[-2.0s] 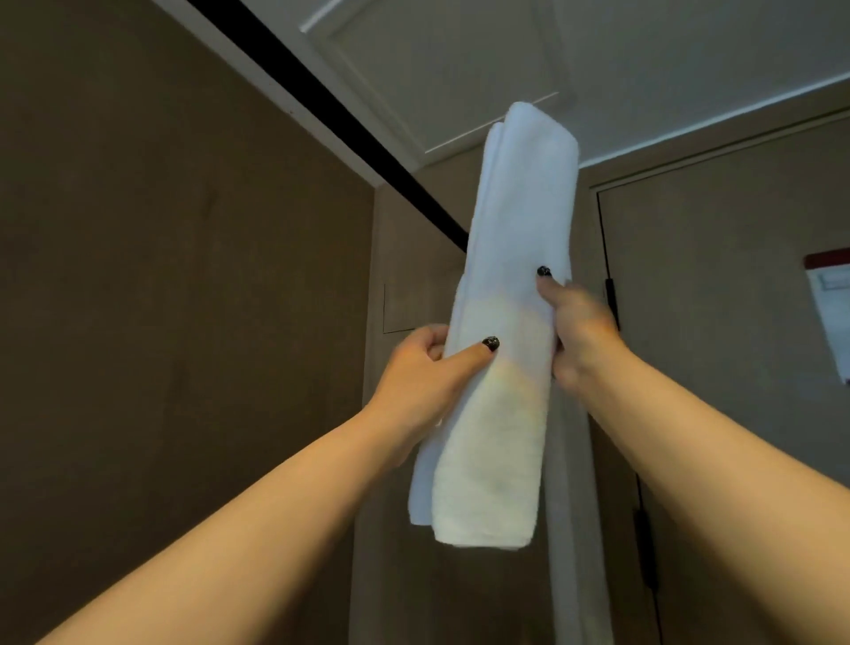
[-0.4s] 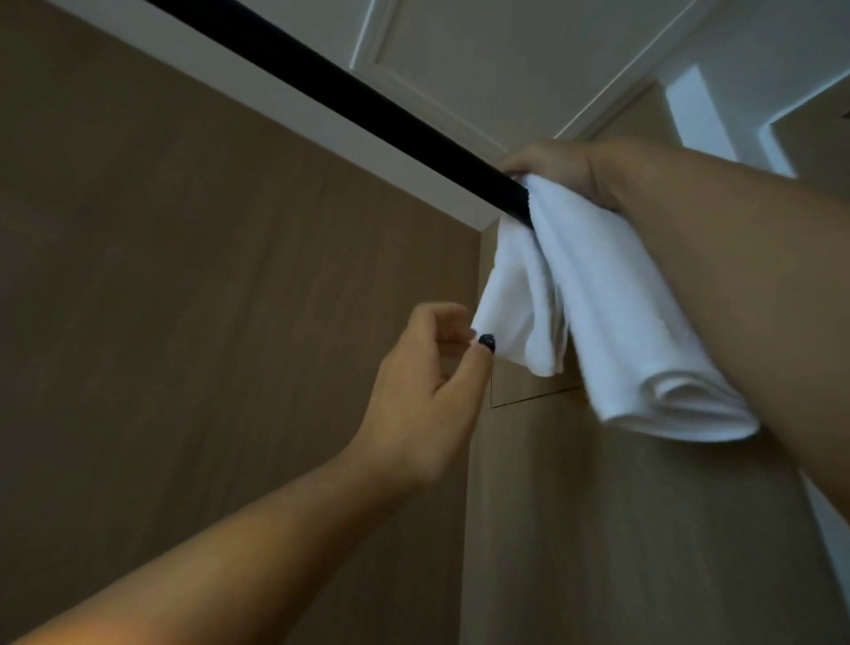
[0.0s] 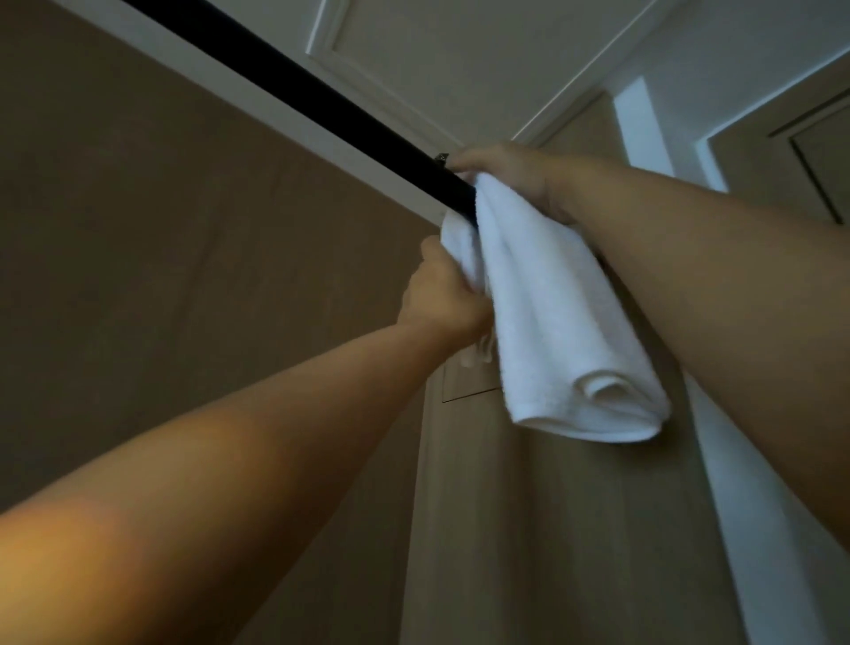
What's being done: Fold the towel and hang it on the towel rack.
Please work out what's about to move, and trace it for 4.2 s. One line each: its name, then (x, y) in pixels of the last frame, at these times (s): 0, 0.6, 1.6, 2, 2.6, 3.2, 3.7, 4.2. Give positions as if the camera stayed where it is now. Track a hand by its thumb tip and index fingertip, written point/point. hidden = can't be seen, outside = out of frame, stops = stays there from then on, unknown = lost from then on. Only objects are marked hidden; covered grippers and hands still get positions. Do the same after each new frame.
folded white towel: (545, 299) (552, 273) (564, 288) (572, 288) (545, 293) (607, 310) (821, 299) hidden
left hand: (495, 278)/(448, 244) (507, 328)/(505, 299) (518, 260)/(525, 297) (549, 348)/(519, 332) (525, 229)/(466, 246) (519, 262)/(464, 277) (529, 309)/(463, 322) (489, 370)/(404, 332)
right hand: (436, 162)/(444, 200) (532, 220)/(540, 171) (526, 286)/(513, 312) (550, 240)/(520, 269) (534, 230)/(505, 258) (539, 284)/(515, 316) (574, 318)/(530, 344) (581, 415)/(559, 446)

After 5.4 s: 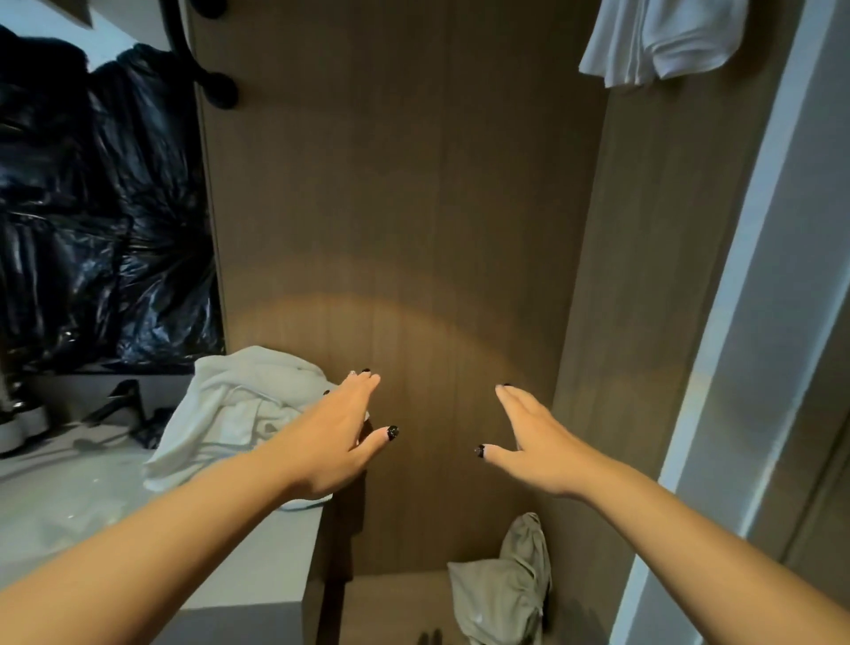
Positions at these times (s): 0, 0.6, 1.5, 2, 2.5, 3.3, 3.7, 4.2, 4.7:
white hand towel with label: (246, 386) (246, 386) (246, 386) (248, 377) (251, 378) (246, 347) (140, 468) (77, 593) (100, 588)
left hand: (394, 423)/(380, 365) (287, 486)/(279, 423) (178, 421)/(175, 386) (216, 406)/(206, 378) (207, 400)/(204, 371) (183, 343)/(167, 349) (107, 413)/(115, 388) (65, 489)/(82, 501) (128, 524)/(140, 507)
right hand: (477, 444)/(497, 380) (354, 515)/(364, 428) (236, 412)/(262, 377) (268, 375)/(280, 358) (272, 345)/(273, 352) (230, 256)/(237, 268) (134, 337)/(149, 344) (83, 417)/(120, 436) (90, 419)/(126, 434)

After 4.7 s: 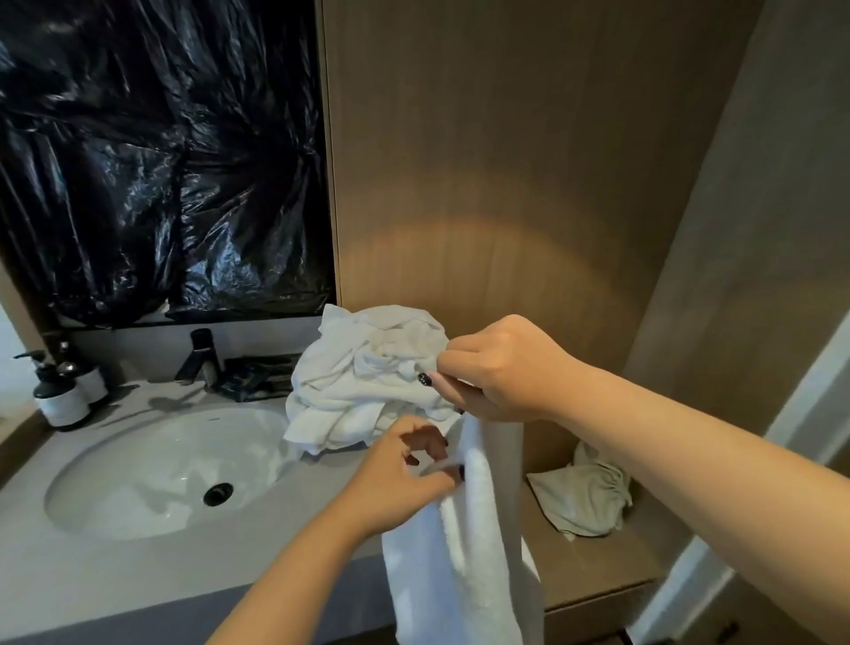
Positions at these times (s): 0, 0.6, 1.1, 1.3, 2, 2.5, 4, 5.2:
white hand towel with label: (467, 539) (453, 575) (446, 544) (447, 574) (484, 572) (455, 596) (466, 607) (406, 617)
left hand: (459, 473)/(449, 455) (401, 497)/(382, 504) (352, 531)/(339, 534) (381, 534)/(383, 527) (367, 552)/(369, 551) (396, 512)/(386, 488) (416, 512)/(413, 523) (387, 532)/(384, 509)
right hand: (432, 366)/(468, 379) (444, 443)/(452, 456) (488, 427)/(487, 428) (437, 501)/(420, 440) (506, 449)/(520, 470) (479, 476)/(478, 453) (476, 513)/(479, 513) (421, 542)/(427, 550)

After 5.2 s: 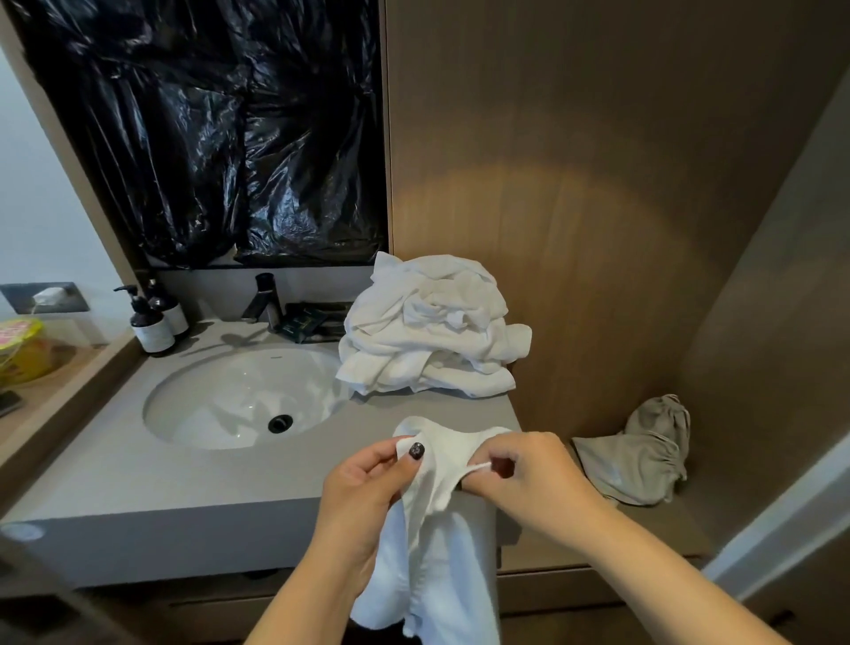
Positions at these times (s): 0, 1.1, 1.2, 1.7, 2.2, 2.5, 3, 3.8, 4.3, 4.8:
white hand towel with label: (438, 539) (460, 545) (449, 540) (428, 473) (419, 434) (424, 438) (409, 453) (461, 353) (465, 474) (392, 485)
left hand: (425, 462)/(423, 443) (471, 450)/(464, 410) (458, 436)/(460, 402) (420, 317)/(440, 288) (295, 305)/(304, 283) (297, 297)/(304, 295) (286, 288)/(280, 282) (289, 250)/(279, 215) (312, 341)/(320, 320) (280, 411)/(287, 386)
right hand: (457, 476)/(462, 485) (473, 435)/(477, 438) (469, 431)/(469, 440) (445, 441)/(445, 427) (540, 397)/(551, 398) (522, 374)/(524, 373) (497, 400)/(544, 414) (652, 264)/(654, 265) (604, 339)/(617, 356) (523, 412)/(522, 420)

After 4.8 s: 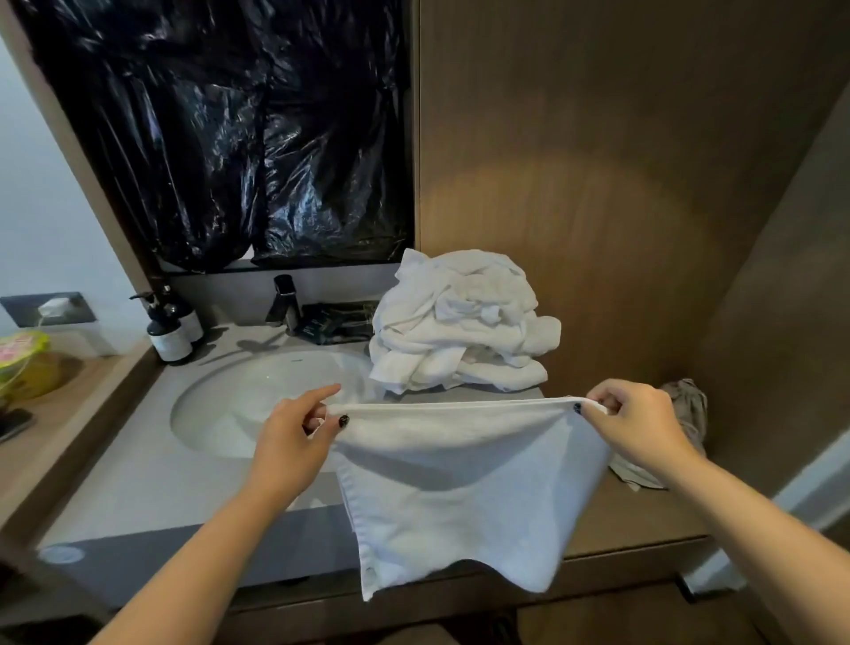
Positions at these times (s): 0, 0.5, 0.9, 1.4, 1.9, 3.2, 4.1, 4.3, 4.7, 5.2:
white hand towel with label: (465, 485) (439, 486) (461, 472) (458, 466) (458, 466) (459, 462) (462, 465) (483, 485) (521, 499) (562, 510)
left hand: (337, 416)/(343, 390) (341, 406)/(345, 404) (371, 418)/(362, 408) (420, 440)/(408, 412) (420, 438)/(410, 407) (375, 435)/(359, 419) (422, 447)/(409, 448) (433, 462)/(429, 455) (427, 462)/(415, 495) (433, 462)/(429, 475)
right hand: (583, 405)/(585, 413) (552, 406)/(545, 407) (536, 402)/(527, 402) (470, 444)/(455, 420) (498, 425)/(512, 397) (386, 405)/(386, 408) (481, 337)/(477, 338) (518, 340)/(517, 345) (591, 333)/(587, 336) (686, 367)/(680, 375)

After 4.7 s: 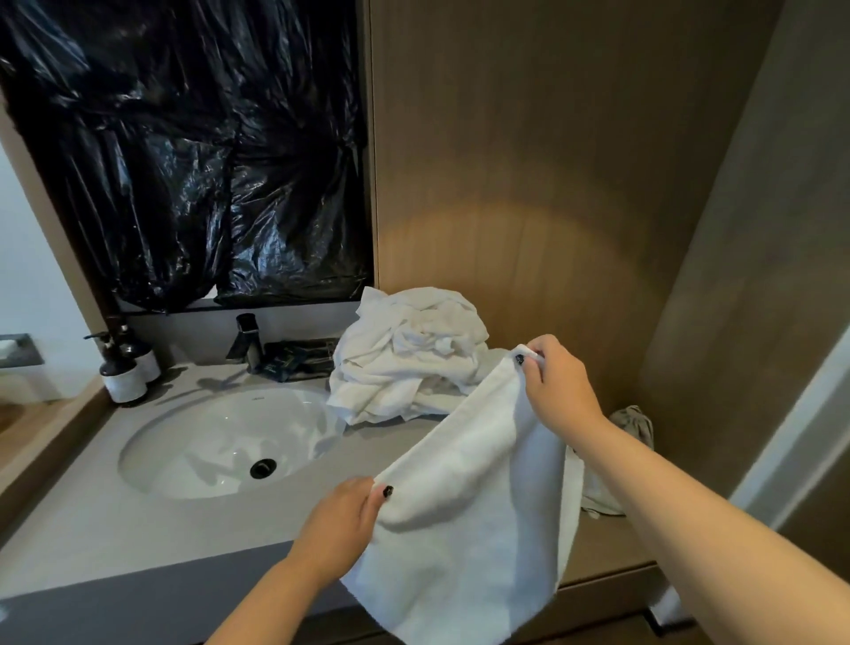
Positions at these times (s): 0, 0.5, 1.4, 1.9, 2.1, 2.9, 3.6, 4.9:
white hand towel with label: (471, 512) (510, 521) (421, 500) (415, 501) (415, 501) (415, 501) (415, 501) (427, 536)
left hand: (383, 483)/(371, 515) (387, 480)/(383, 492) (322, 439)/(310, 427) (380, 480)/(373, 461) (385, 482)/(380, 458) (362, 486)/(363, 463) (392, 506)/(385, 474) (443, 627)/outside
right hand: (527, 353)/(524, 356) (610, 382)/(606, 389) (496, 421)/(500, 423) (437, 478)/(427, 438) (411, 485)/(406, 457) (420, 463)/(430, 431) (496, 531)/(515, 501) (540, 562)/(534, 559)

